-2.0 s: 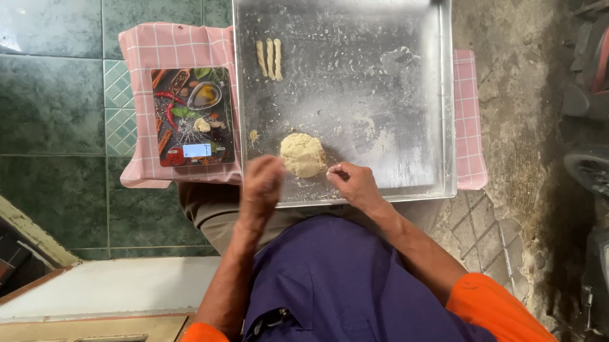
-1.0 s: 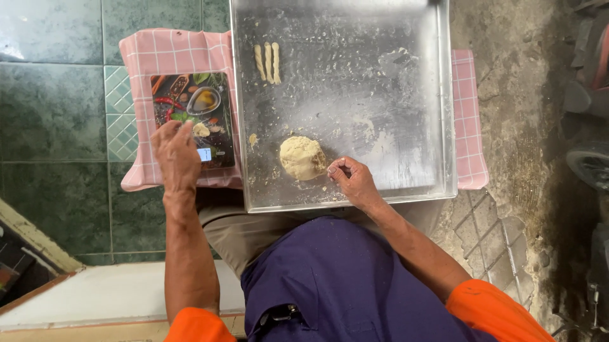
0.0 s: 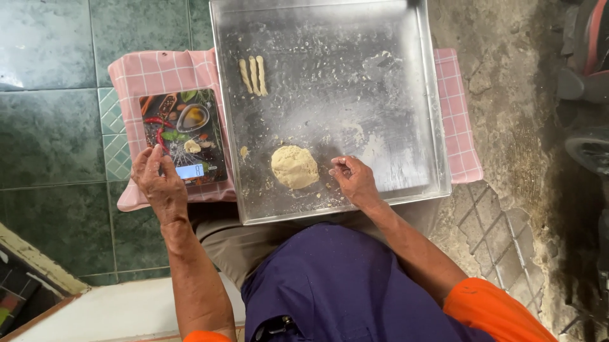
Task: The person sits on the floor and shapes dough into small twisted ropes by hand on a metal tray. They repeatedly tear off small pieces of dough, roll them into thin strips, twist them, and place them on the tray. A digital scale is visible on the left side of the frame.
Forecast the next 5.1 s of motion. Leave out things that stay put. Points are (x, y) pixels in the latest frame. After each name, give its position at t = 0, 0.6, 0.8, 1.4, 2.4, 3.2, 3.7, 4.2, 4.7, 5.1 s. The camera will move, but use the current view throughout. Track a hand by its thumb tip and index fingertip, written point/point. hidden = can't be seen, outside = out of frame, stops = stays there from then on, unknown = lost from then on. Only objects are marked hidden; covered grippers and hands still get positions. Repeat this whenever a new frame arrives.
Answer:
small piece of pale dough: (192, 146) (224, 154) (284, 170) (314, 175) (317, 180) (323, 185) (319, 178) (323, 178) (323, 179) (323, 174)
left hand: (167, 157)/(160, 146) (227, 147)/(225, 147) (284, 166)/(279, 165) (315, 178)/(312, 176) (315, 183)/(317, 200) (314, 177)/(320, 199) (318, 177)/(319, 196) (316, 174)/(319, 191) (320, 179)/(318, 195) (317, 175)/(319, 175)
right hand: (330, 171)/(333, 163) (319, 169)/(319, 164) (299, 183)/(300, 167) (316, 170)/(313, 170) (324, 174)/(315, 169) (323, 187)/(323, 179) (317, 185)/(311, 169) (318, 184)/(332, 176) (324, 169)/(326, 173) (325, 172)/(316, 172)

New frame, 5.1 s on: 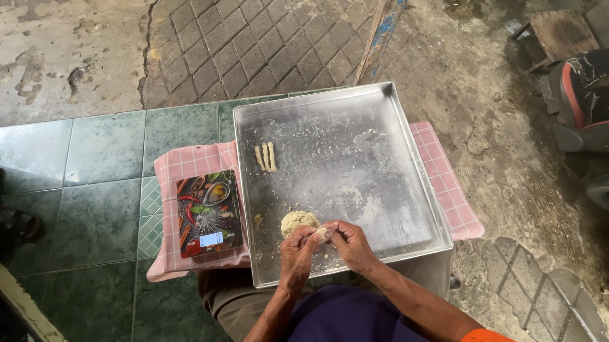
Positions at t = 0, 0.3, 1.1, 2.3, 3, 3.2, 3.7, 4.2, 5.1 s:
left hand: (319, 234)/(321, 234) (319, 235)/(320, 231) (324, 239)/(327, 228) (314, 230)/(321, 236) (322, 237)/(334, 227) (318, 231)/(325, 233) (316, 228)/(327, 232) (324, 234)/(327, 239) (322, 235)/(329, 245)
right hand: (325, 231)/(318, 233) (326, 225)/(321, 227) (326, 232)/(331, 223) (323, 237)/(322, 228) (327, 239)/(336, 232) (327, 236)/(325, 236) (329, 230)/(321, 216) (327, 225)/(323, 225) (324, 229)/(331, 225)

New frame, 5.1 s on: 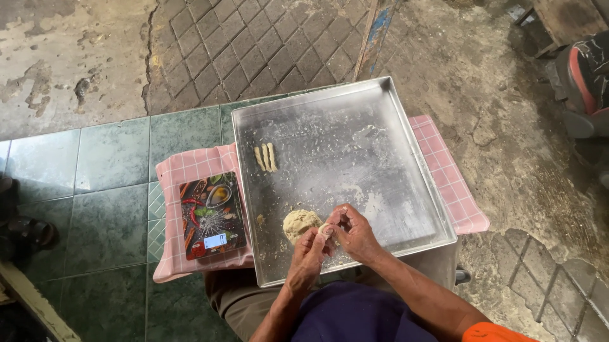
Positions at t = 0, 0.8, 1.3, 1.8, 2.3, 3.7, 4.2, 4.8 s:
left hand: (323, 232)/(331, 242) (315, 235)/(316, 247) (324, 229)/(329, 233) (318, 227)/(330, 233) (325, 231)/(330, 236) (313, 229)/(319, 237) stops
right hand: (325, 226)/(332, 223) (321, 240)/(320, 232) (323, 237)/(322, 233) (325, 234)/(320, 223) (327, 223)/(337, 222) (321, 240)/(320, 231) (323, 236)/(324, 230) (328, 225)/(322, 227)

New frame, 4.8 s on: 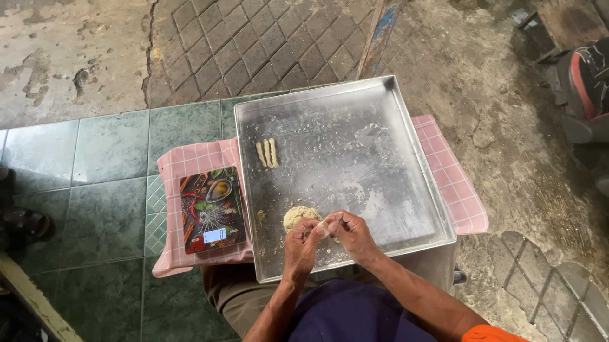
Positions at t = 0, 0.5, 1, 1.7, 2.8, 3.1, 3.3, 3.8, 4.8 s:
left hand: (321, 225)/(324, 232) (318, 227)/(324, 239) (329, 232)/(325, 244) (320, 229)/(329, 244) (314, 230)/(323, 195) (336, 232)/(338, 206) (333, 230)/(314, 202) (305, 201)/(297, 190) (286, 198)/(287, 190)
right hand: (329, 223)/(324, 224) (325, 236)/(325, 229) (330, 220)/(337, 225) (328, 232)/(328, 213) (316, 246)/(314, 192) (342, 199)/(344, 170) (332, 211)/(333, 200) (352, 210)/(345, 205) (327, 165)/(332, 146)

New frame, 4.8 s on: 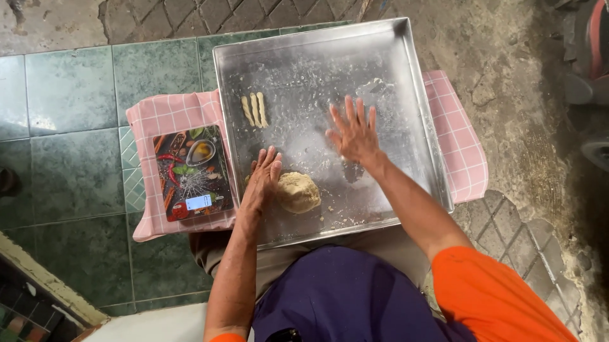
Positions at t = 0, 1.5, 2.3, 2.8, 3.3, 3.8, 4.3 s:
left hand: (279, 165)/(280, 154) (281, 165)/(285, 157) (287, 154)/(286, 145) stops
right hand: (327, 129)/(332, 106) (319, 144)/(322, 115) (321, 165)/(321, 136) (317, 159)/(319, 130) (318, 142)/(325, 109) (320, 185)/(325, 156) (315, 143)/(322, 113)

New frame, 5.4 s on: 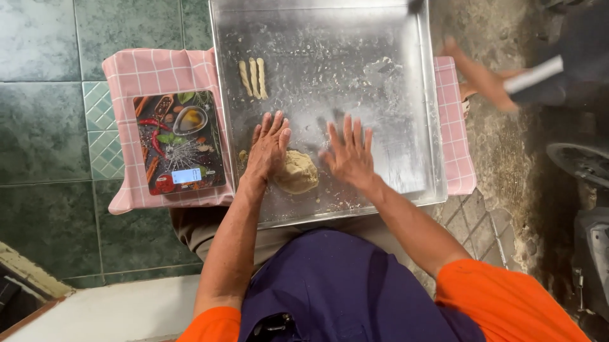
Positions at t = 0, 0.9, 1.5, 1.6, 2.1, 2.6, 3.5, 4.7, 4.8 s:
right hand: (320, 151)/(330, 122) (321, 117)/(332, 87) (321, 133)/(327, 103) (322, 119)/(327, 91) (321, 164)/(324, 136) (321, 151)/(328, 120) (326, 148)/(340, 120) (338, 130)/(352, 100) (333, 157)/(345, 126)

